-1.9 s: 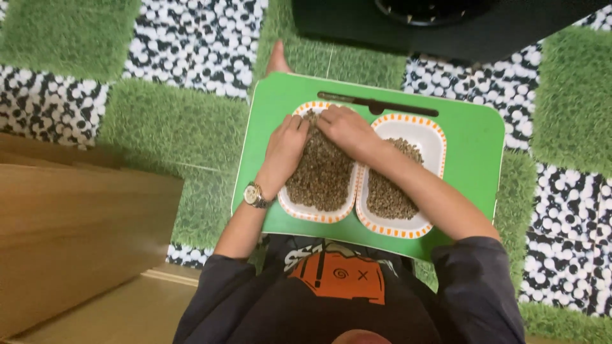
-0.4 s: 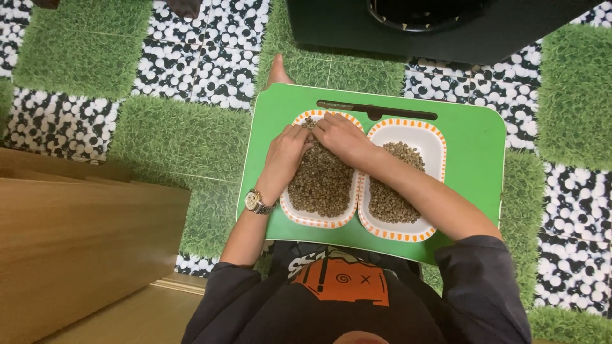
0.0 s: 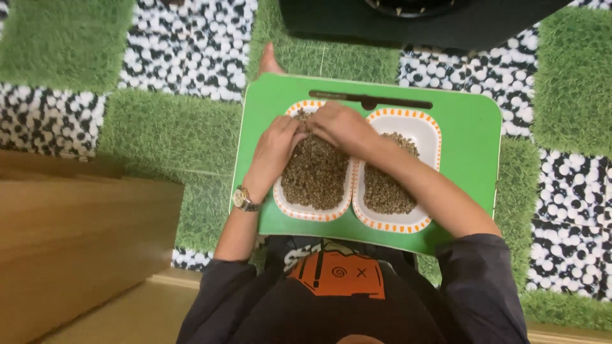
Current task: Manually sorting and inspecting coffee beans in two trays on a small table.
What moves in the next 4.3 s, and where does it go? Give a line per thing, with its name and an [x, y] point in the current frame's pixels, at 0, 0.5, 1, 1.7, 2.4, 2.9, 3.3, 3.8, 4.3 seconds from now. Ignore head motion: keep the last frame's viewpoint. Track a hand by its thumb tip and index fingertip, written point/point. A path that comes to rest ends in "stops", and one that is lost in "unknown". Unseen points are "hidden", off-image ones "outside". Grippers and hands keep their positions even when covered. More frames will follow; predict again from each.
small pinch of coffee beans: [308, 131] [309, 123] [327, 124] [404, 154] [409, 153] hidden hidden hidden hidden
left hand: [306, 135]/[301, 131] [305, 130]/[304, 121] [320, 129]/[329, 121] [390, 147]/[393, 153] [384, 149]/[401, 147] [385, 165]/[404, 153] [306, 141]/[309, 133] [297, 128]/[297, 121] [290, 131]/[297, 116]
right hand: [314, 128]/[315, 125] [315, 125]/[309, 117] [329, 125]/[331, 107] [400, 159]/[409, 155] [411, 163]/[411, 157] [408, 151]/[413, 146] [348, 139]/[344, 126] [316, 122]/[311, 114] [312, 117]/[313, 112]

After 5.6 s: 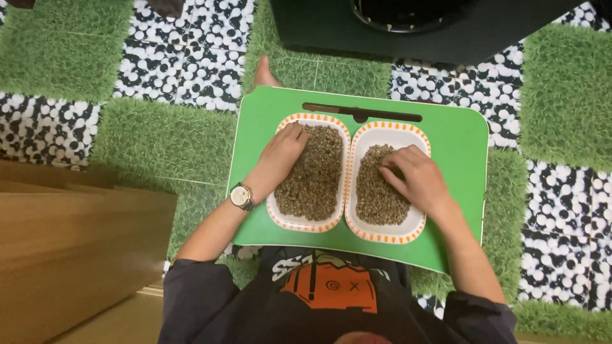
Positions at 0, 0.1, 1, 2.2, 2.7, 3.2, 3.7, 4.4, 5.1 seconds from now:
left hand: [297, 143]/[303, 142] [300, 143]/[306, 142] [386, 183]/[388, 174] [276, 129]/[271, 111] [276, 130]/[271, 112] [279, 133]/[276, 124] [310, 155]/[307, 142] [305, 154]/[301, 153] [298, 150]/[302, 136]
right hand: [385, 172]/[386, 166] [381, 170]/[382, 165] [405, 180]/[408, 174] unknown

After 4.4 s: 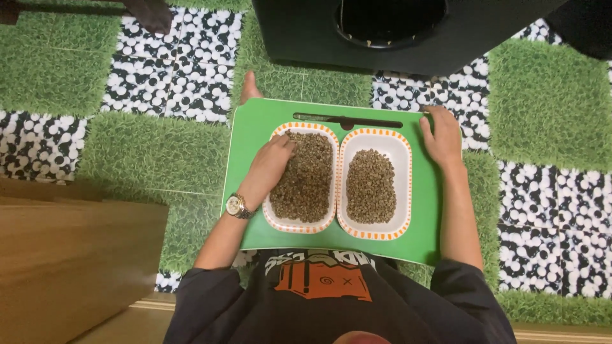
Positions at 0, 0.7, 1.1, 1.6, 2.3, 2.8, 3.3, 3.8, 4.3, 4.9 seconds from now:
left hand: [294, 155]/[290, 154] [287, 150]/[291, 136] [282, 150]/[291, 140] [288, 149]/[291, 142] [287, 148]/[294, 147] [287, 153]/[293, 149] [290, 150]/[297, 146] [293, 150]/[297, 146] [330, 155]/[331, 149] [339, 163]/[353, 159]
right hand: [423, 116]/[424, 108] [423, 111]/[427, 96] [423, 106]/[425, 92] [413, 115]/[412, 102] [420, 123]/[414, 114] [418, 125]/[414, 114] [413, 125]/[410, 118] [412, 126]/[413, 117] [349, 164]/[351, 155] [348, 166]/[347, 161]

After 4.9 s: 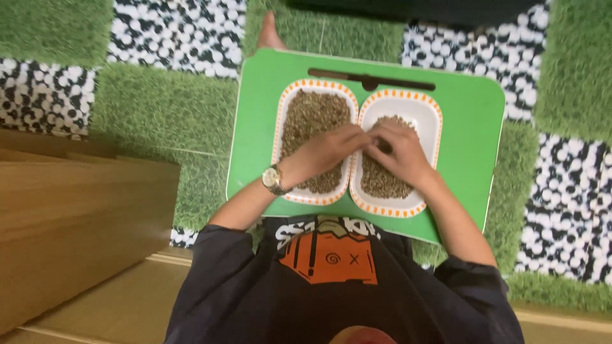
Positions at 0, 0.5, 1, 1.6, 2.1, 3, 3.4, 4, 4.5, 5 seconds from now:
left hand: [358, 141]/[373, 138] [361, 142]/[379, 148] [388, 145]/[399, 149] [289, 105]/[295, 98] [309, 118]/[313, 108] [310, 114]/[314, 114] [312, 118]/[314, 114] [341, 125]/[346, 122] [361, 149]/[374, 149] [315, 148]/[314, 143]
right hand: [367, 144]/[366, 139] [374, 148]/[375, 141] [394, 137]/[400, 136] [388, 140]/[391, 134] [384, 140]/[386, 135] [382, 141]/[384, 137] [384, 144]/[387, 140] [373, 150]/[371, 146] [363, 158]/[365, 158] [393, 154]/[400, 150]

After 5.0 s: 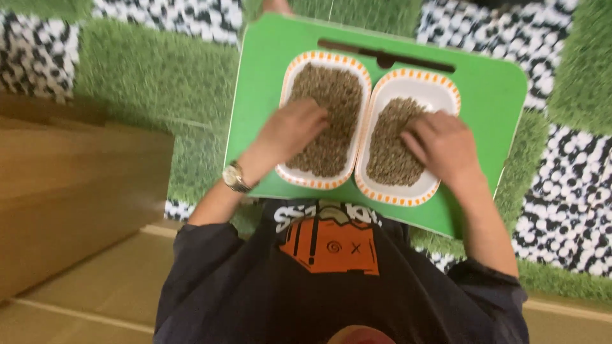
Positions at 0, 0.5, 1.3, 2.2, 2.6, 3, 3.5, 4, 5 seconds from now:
left hand: [324, 121]/[323, 115] [290, 118]/[286, 107] [289, 105]/[292, 97] [283, 101]/[296, 100] [304, 103]/[317, 101] [366, 135]/[380, 131] [379, 136]/[380, 134] [286, 86]/[291, 81] [300, 79]/[308, 72]
right hand: [407, 132]/[415, 128] [337, 107]/[329, 91] [331, 93]/[331, 96] [390, 141]/[391, 137] [384, 137]/[386, 133] [381, 136]/[379, 131] [385, 139]/[386, 134] [384, 131]/[388, 128] [379, 127]/[385, 123]

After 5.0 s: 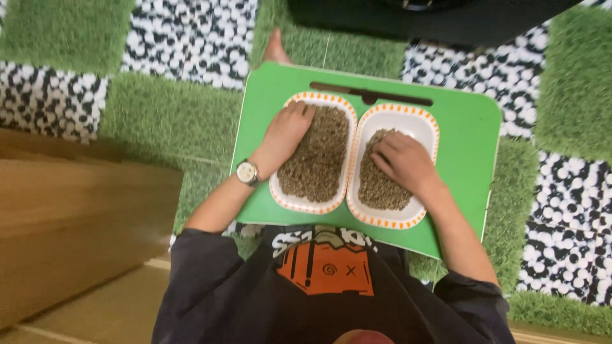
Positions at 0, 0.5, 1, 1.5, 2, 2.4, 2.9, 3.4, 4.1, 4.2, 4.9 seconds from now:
left hand: [302, 115]/[309, 110] [301, 117]/[305, 119] [298, 121]/[307, 118] [295, 126]/[310, 118] [305, 126]/[312, 117] [318, 129]/[314, 127] [369, 148]/[378, 149] [367, 146]/[382, 146] [365, 146]/[388, 142] [366, 146]/[389, 142] [396, 151]/[393, 145]
right hand: [375, 155]/[379, 151] [372, 153]/[377, 151] [372, 153]/[376, 151] [372, 153]/[377, 151] [373, 154]/[378, 151] [375, 154]/[376, 151] [379, 150]/[376, 149] [381, 152]/[381, 151] [388, 154]/[395, 156] [389, 152]/[397, 154] [384, 154]/[395, 146]

